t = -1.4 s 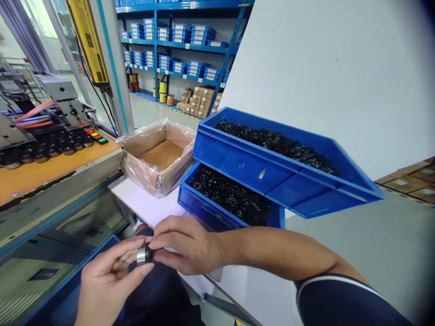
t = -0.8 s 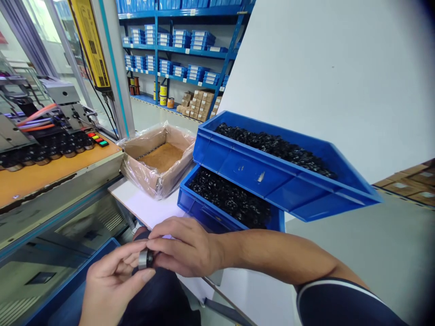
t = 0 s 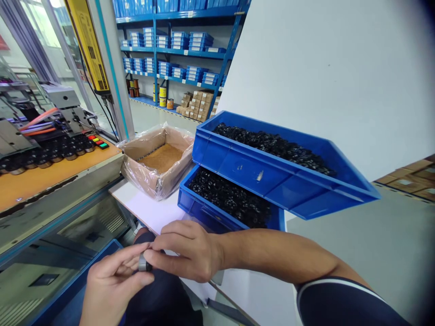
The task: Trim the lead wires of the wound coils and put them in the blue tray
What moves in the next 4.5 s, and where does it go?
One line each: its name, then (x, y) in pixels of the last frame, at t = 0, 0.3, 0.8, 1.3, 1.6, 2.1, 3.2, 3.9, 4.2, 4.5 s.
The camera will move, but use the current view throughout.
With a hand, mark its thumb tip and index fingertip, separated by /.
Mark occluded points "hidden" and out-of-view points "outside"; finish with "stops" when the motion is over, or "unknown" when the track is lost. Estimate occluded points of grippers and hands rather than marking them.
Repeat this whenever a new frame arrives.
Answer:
silver metal stator core: (143, 263) (146, 259) (139, 262) (126, 253) (117, 252) (139, 251) (151, 254) (151, 247) (153, 245) (153, 250)
black plastic insulator cap: hidden hidden hidden hidden hidden (149, 248) (152, 247) (151, 240) (151, 238) hidden
left hand: (153, 271)/(146, 245) (157, 264)/(146, 243) (141, 262)/(144, 256) (141, 254)/(137, 242) (129, 255)/(123, 237) (152, 258)/(145, 235) (158, 259)/(151, 235) (150, 249)/(151, 230) (146, 250)/(148, 231) (147, 253)/(154, 245)
right hand: (155, 262)/(148, 255) (159, 262)/(152, 251) (182, 202)/(179, 188) (241, 151)/(247, 174) (246, 136)/(245, 141) (150, 254)/(153, 253) (163, 260)/(156, 244) (161, 249)/(154, 241) (161, 252)/(156, 239) (161, 255)/(154, 243)

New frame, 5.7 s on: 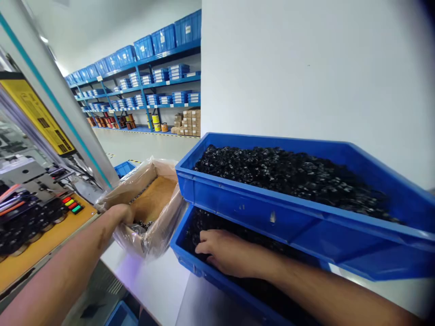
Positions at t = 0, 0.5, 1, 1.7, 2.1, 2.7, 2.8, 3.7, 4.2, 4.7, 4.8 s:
right hand: (209, 259)/(204, 263) (202, 250)/(203, 261) (180, 256)/(175, 258) outside outside outside outside outside outside (237, 189)/(234, 200) (244, 196)/(245, 213)

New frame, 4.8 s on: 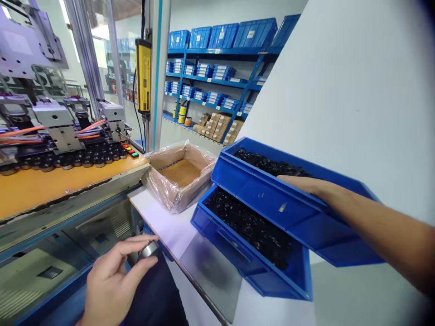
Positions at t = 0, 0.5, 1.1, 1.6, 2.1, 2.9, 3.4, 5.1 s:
silver metal stator core: (150, 249) (137, 247) (164, 268) (153, 282) outside hidden outside hidden
black plastic insulator cap: hidden hidden (173, 267) (161, 284) outside outside outside hidden
left hand: (150, 254)/(148, 246) (144, 253)/(139, 236) (177, 280)/(166, 253) (169, 295)/(158, 262) outside outside outside unknown
right hand: (269, 182)/(266, 193) (265, 181)/(275, 197) (176, 268)/(172, 263) (168, 295)/(159, 279) unknown

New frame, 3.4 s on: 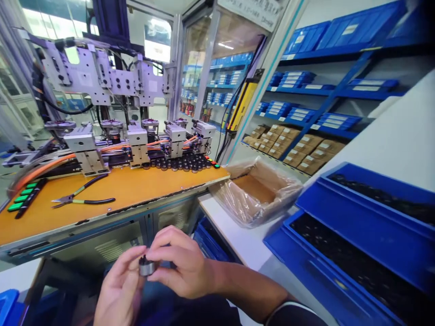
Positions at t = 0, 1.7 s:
black-handled wire cutters: (78, 196) (66, 178)
left hand: (139, 267)/(141, 249) (78, 234)/(89, 243)
right hand: (148, 282)/(147, 261) (80, 218)/(74, 192)

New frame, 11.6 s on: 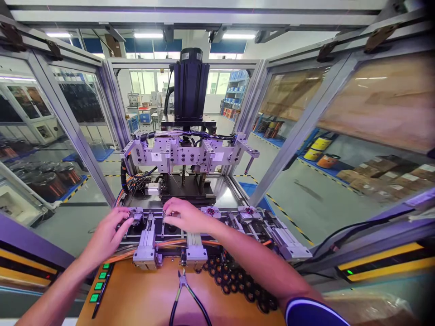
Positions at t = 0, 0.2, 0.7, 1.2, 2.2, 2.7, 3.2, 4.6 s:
copper-wound stator coil: (128, 219) (133, 245) (142, 285) (146, 293) (147, 304) (132, 298) (150, 288) (150, 288)
copper-wound stator coil: (168, 215) (165, 249) (175, 292) (186, 310) (188, 299) (155, 298) (164, 284) (164, 284)
copper-wound stator coil: (249, 211) (249, 211) (249, 211) (249, 211) (249, 211) (249, 211) (244, 212) (216, 268)
left hand: (132, 220)/(133, 220) (131, 258)/(132, 252) (140, 303)/(129, 279) (150, 312)/(137, 283) (145, 309)/(155, 305) (134, 297)/(132, 299) (187, 244)/(184, 231) unknown
right hand: (164, 220)/(167, 220) (163, 261)/(163, 260) (172, 305)/(178, 296) (180, 323)/(188, 307) (192, 286)/(182, 298) (150, 303)/(153, 306) (250, 220)/(243, 217) (228, 276)/(223, 275)

